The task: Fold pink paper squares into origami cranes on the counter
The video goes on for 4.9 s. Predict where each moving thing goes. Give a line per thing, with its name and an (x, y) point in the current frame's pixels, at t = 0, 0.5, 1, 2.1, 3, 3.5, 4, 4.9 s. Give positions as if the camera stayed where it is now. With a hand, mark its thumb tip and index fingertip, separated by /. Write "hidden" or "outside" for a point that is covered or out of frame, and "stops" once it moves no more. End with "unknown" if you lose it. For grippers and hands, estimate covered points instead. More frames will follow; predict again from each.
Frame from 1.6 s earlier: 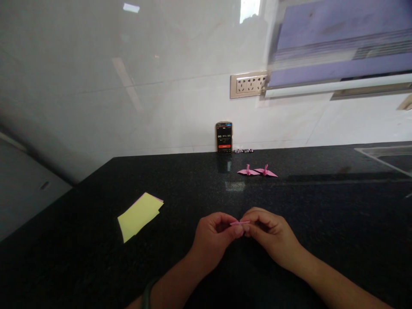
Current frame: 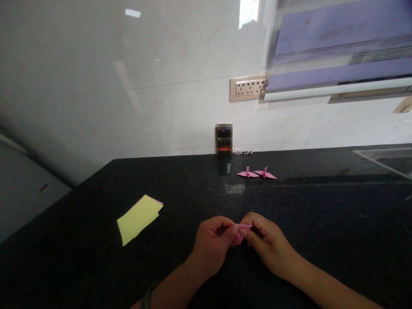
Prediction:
partly folded pink paper: (240, 232) (240, 231) (238, 222) (233, 223) (238, 225) stops
left hand: (241, 227)/(243, 235) (243, 232)/(244, 237) (233, 222)/(236, 228) (231, 216)/(237, 228) (239, 226)/(246, 228) (239, 227)/(245, 231) (238, 228)/(239, 230) (241, 239)/(240, 225)
right hand: (242, 229)/(242, 239) (244, 222)/(243, 236) (245, 216)/(242, 227) (237, 234)/(234, 224) (242, 231)/(239, 227) (245, 232)/(238, 226) (243, 225)/(237, 229) (244, 223)/(239, 229)

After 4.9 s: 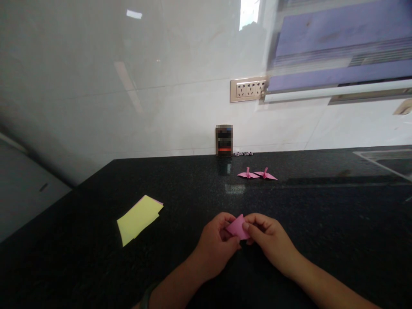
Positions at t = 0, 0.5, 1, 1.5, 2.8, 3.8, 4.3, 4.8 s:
partly folded pink paper: (238, 227) (238, 228) (242, 230) (240, 231) (240, 230) (243, 221) (247, 231) (239, 220)
left hand: (241, 240)/(240, 226) (230, 215)/(236, 226) (234, 220)/(238, 228) (233, 219)/(238, 229) (234, 217)/(239, 229) (240, 231)/(243, 235) (246, 238)/(250, 238) (242, 228)/(244, 226)
right hand: (244, 224)/(239, 230) (245, 222)/(245, 232) (248, 221)/(241, 223) (247, 220)/(239, 222) (247, 222)/(239, 222) (249, 222)/(243, 218) (248, 234)/(244, 221) (246, 235)/(238, 226)

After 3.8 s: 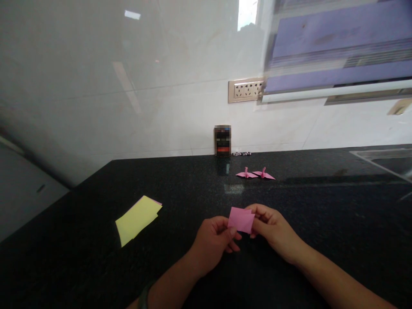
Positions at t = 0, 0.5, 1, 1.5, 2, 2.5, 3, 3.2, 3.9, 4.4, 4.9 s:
partly folded pink paper: (241, 220) (245, 230) (237, 219) (238, 219) (233, 225) (238, 227) (234, 228) (235, 227) (245, 226) (247, 227) (247, 231)
left hand: (238, 229)/(241, 233) (244, 236)/(247, 236) (239, 227)/(242, 225) (238, 225)/(240, 226) (235, 225)/(234, 223) (238, 225)/(239, 227) (235, 227)/(237, 226) (236, 226)/(238, 225) (242, 231)/(244, 232) (235, 221)/(238, 226) (240, 227)/(239, 230)
right hand: (246, 221)/(241, 217) (245, 232)/(241, 219) (244, 233)/(235, 224) (241, 231)/(234, 235) (245, 235)/(234, 230) (239, 247)/(231, 229) (240, 241)/(233, 240) (240, 242)/(233, 235) (240, 224)/(242, 230) stops

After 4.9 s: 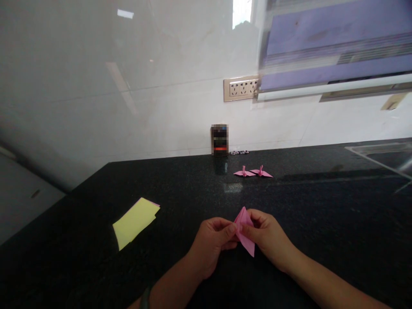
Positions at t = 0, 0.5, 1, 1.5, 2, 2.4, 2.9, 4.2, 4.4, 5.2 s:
left hand: (237, 226)/(237, 230) (237, 225)/(236, 230) (235, 222)/(234, 230) (236, 224)/(236, 231) (237, 225)/(236, 234) (237, 224)/(235, 234) (239, 229)/(238, 237) (233, 229)/(240, 220) (233, 229)/(240, 220) (234, 230)/(242, 223)
right hand: (238, 226)/(240, 228) (240, 229)/(238, 228) (239, 238)/(234, 226) (239, 224)/(233, 224) (241, 220)/(235, 227) (240, 220)/(235, 228) (237, 224)/(240, 230) (240, 226)/(241, 237) (240, 226)/(242, 238) (239, 226)/(241, 241)

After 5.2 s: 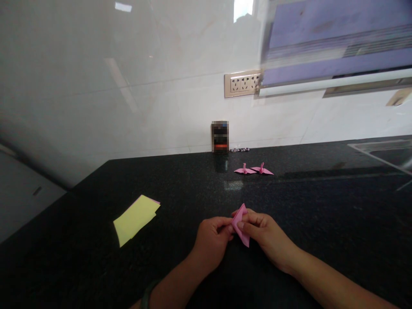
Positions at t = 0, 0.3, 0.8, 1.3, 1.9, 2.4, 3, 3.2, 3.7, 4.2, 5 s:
partly folded pink paper: (240, 225) (240, 225) (241, 225) (240, 227) (243, 230) (233, 221) (227, 215) (230, 220) (231, 226) (233, 230) (235, 233)
left hand: (235, 227)/(243, 221) (236, 224)/(241, 218) (236, 224)/(241, 222) (237, 223)/(239, 225) (237, 223)/(240, 227) (230, 216)/(232, 224) (231, 218)/(227, 208) (233, 221)/(231, 214) (238, 224)/(237, 223) (241, 225)/(240, 229) (241, 229)/(241, 234)
right hand: (240, 223)/(242, 238) (240, 222)/(243, 234) (241, 221)/(246, 230) (240, 223)/(241, 236) (243, 217)/(242, 220) (245, 215)/(242, 213) (238, 221)/(236, 224) (242, 219)/(240, 226) (242, 217)/(239, 219) (237, 222)/(235, 225) (237, 221)/(237, 227)

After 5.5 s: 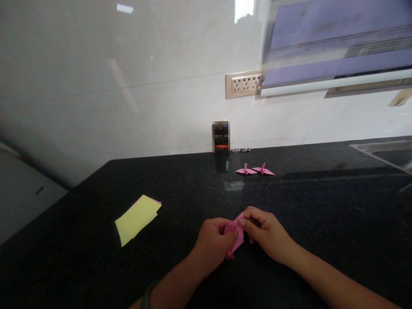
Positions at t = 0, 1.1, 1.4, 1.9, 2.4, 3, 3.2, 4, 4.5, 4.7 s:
left hand: (242, 231)/(243, 236) (241, 232)/(241, 240) (241, 232)/(241, 240) (241, 233)/(241, 240) (236, 225)/(238, 227) (239, 228)/(241, 227) (239, 230)/(243, 229) (239, 230)/(243, 229) (236, 229)/(239, 227) (236, 227)/(237, 228)
right hand: (239, 220)/(237, 226) (239, 222)/(239, 228) (238, 223)/(239, 228) (240, 220)/(242, 227) (239, 226)/(240, 232) (240, 226)/(244, 234) (239, 226)/(244, 234) (239, 226)/(240, 235) (240, 224)/(241, 236) (239, 224)/(238, 234)

